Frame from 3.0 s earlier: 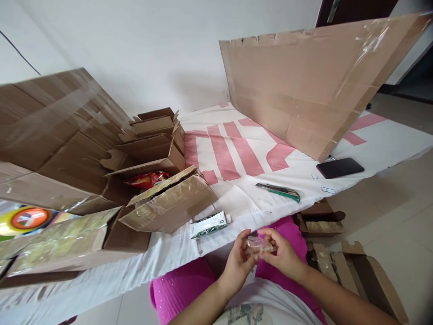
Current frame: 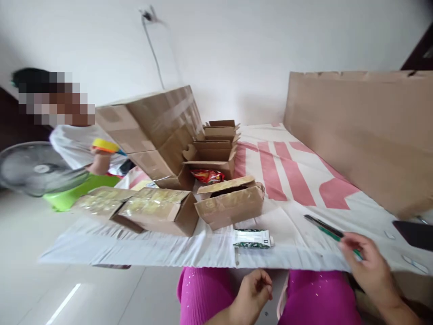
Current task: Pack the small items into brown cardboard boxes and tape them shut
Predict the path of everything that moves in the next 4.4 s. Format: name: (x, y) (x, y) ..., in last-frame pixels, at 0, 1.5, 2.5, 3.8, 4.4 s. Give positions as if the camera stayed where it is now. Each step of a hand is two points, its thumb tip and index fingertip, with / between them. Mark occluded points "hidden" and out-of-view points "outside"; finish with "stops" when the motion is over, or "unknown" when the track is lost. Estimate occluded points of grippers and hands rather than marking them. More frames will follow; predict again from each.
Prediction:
taped cardboard box with purple item: (160, 211) (160, 211) (177, 211) (259, 214) (253, 217)
green and white tube: (252, 238) (215, 174) stops
green utility knife: (333, 235) hidden (306, 222) (330, 214) (271, 199)
left hand: (275, 288)/(270, 287) (219, 198)/(217, 190) (248, 235)/(243, 217) (247, 234)/(255, 220) (244, 231)/(254, 219)
right hand: (339, 245)/(342, 234) (222, 177)/(223, 170) (196, 218)/(194, 192) (314, 200)/(321, 193) (248, 206)/(231, 201)

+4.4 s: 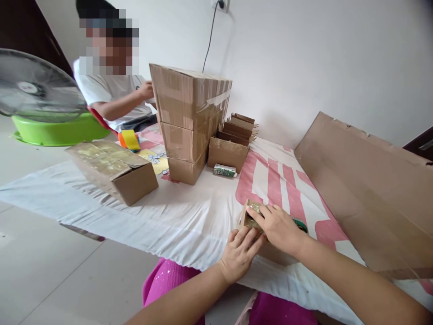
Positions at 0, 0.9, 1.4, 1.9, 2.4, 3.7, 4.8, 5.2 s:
taped cardboard box with purple item: (269, 235) (277, 234) (276, 234) (276, 233) (275, 234) (275, 234) (280, 237) (284, 239)
green utility knife: (292, 223) (377, 262) (344, 260) (324, 259) stops
left hand: (251, 245)/(266, 236) (252, 245)/(266, 235) (248, 259)/(259, 248) (233, 231)/(237, 221) (230, 234)/(234, 235) (255, 278)/(265, 282) (260, 223)/(256, 218) (256, 219)/(256, 225)
right hand: (263, 220)/(247, 210) (333, 243)/(311, 236) (314, 252)/(303, 243) (318, 236)/(309, 229) (327, 260)/(319, 250) outside (297, 246)/(302, 232) (266, 227)/(264, 221)

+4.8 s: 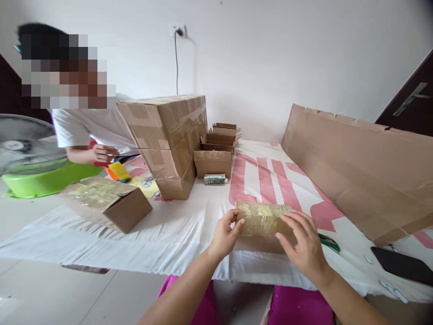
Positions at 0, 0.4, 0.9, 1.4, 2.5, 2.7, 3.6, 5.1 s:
left hand: (244, 219)/(243, 215) (239, 216)/(243, 222) (240, 215)/(239, 225) (239, 214)/(243, 223) (245, 226)/(245, 224) (245, 229)/(247, 227) (243, 228)/(244, 229) (245, 233)/(244, 232)
right hand: (280, 232)/(281, 217) (250, 221)/(247, 216) (252, 216)/(249, 222) (252, 220)/(249, 224) (251, 222)/(250, 226) (251, 224)/(250, 229) (255, 233)/(252, 244) (254, 237)/(246, 237)

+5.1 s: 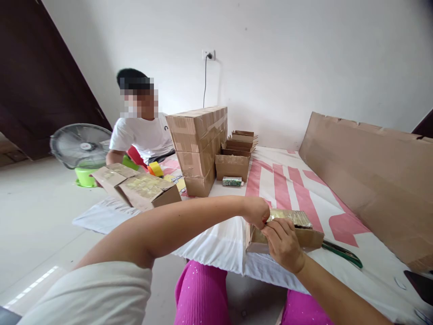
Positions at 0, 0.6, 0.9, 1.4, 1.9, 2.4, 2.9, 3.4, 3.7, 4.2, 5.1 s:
short strip of clear tape: hidden hidden hidden hidden hidden (275, 238) (279, 238) (278, 241) (360, 236) (363, 257) hidden
left hand: (261, 228)/(260, 227) (257, 221)/(259, 227) (260, 222)/(260, 226) (256, 231)/(263, 230) (255, 230)/(262, 231) (257, 231)/(261, 230) (258, 232)/(265, 229) (264, 242)/(262, 244) (252, 233)/(249, 235) (260, 230)/(259, 227) (263, 250)/(269, 245)
right hand: (269, 232)/(261, 232) (263, 230)/(265, 226) (266, 232)/(263, 234) (269, 235)/(261, 234) (265, 235)/(261, 234) (281, 242)/(273, 245) (285, 250)/(279, 248) (280, 247)/(283, 253) (355, 238)/(359, 239) (363, 262)/(365, 250) unknown

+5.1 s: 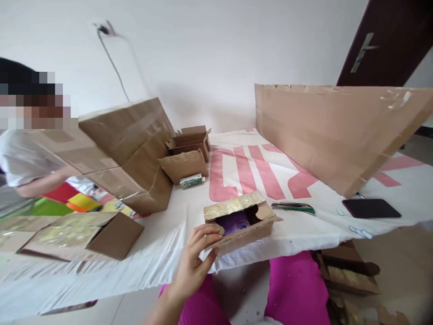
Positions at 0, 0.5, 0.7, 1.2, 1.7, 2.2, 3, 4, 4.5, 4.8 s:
taped cardboard box with purple item: (239, 223) (239, 227) (239, 228) (240, 236) (239, 250) (236, 253) (239, 253) (235, 256) stops
long strip of yellowish tape: (233, 205) (233, 205) (233, 205) (238, 217) (243, 224) (243, 230) (248, 229) (248, 236) (250, 237) (250, 240)
left hand: (217, 248)/(223, 239) (222, 253)/(228, 243) (231, 258)/(235, 243) (214, 257)/(223, 246) (225, 242)/(228, 231) (223, 230)/(223, 214) (226, 223)/(224, 213) (231, 218)/(229, 218) (230, 211)/(232, 215) (229, 214)/(231, 213)

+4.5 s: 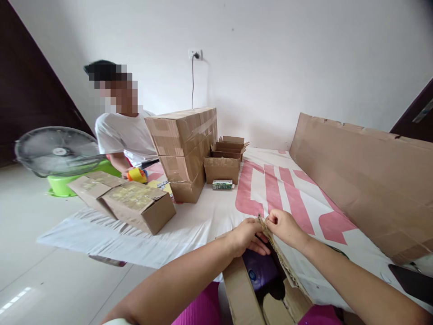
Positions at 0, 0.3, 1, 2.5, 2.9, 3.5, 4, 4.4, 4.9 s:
taped cardboard box with purple item: (266, 274) (264, 277) (267, 273) (263, 268) (264, 262) (265, 251) (266, 251) (262, 254) (262, 254)
long strip of yellowish tape: (284, 261) (284, 265) (285, 258) (303, 272) (321, 295) (323, 276) (330, 241) (285, 215) (279, 216)
left hand: (270, 227)/(269, 232) (265, 229)/(267, 229) (264, 224)/(262, 218) (260, 219)/(259, 214) unknown
right hand: (267, 222)/(273, 225) (267, 225)/(267, 216) (274, 232)/(261, 213) (350, 317)/(328, 314) outside (355, 319)/(348, 320) (350, 257)/(351, 242) (325, 229)/(338, 203) (307, 244)/(301, 238)

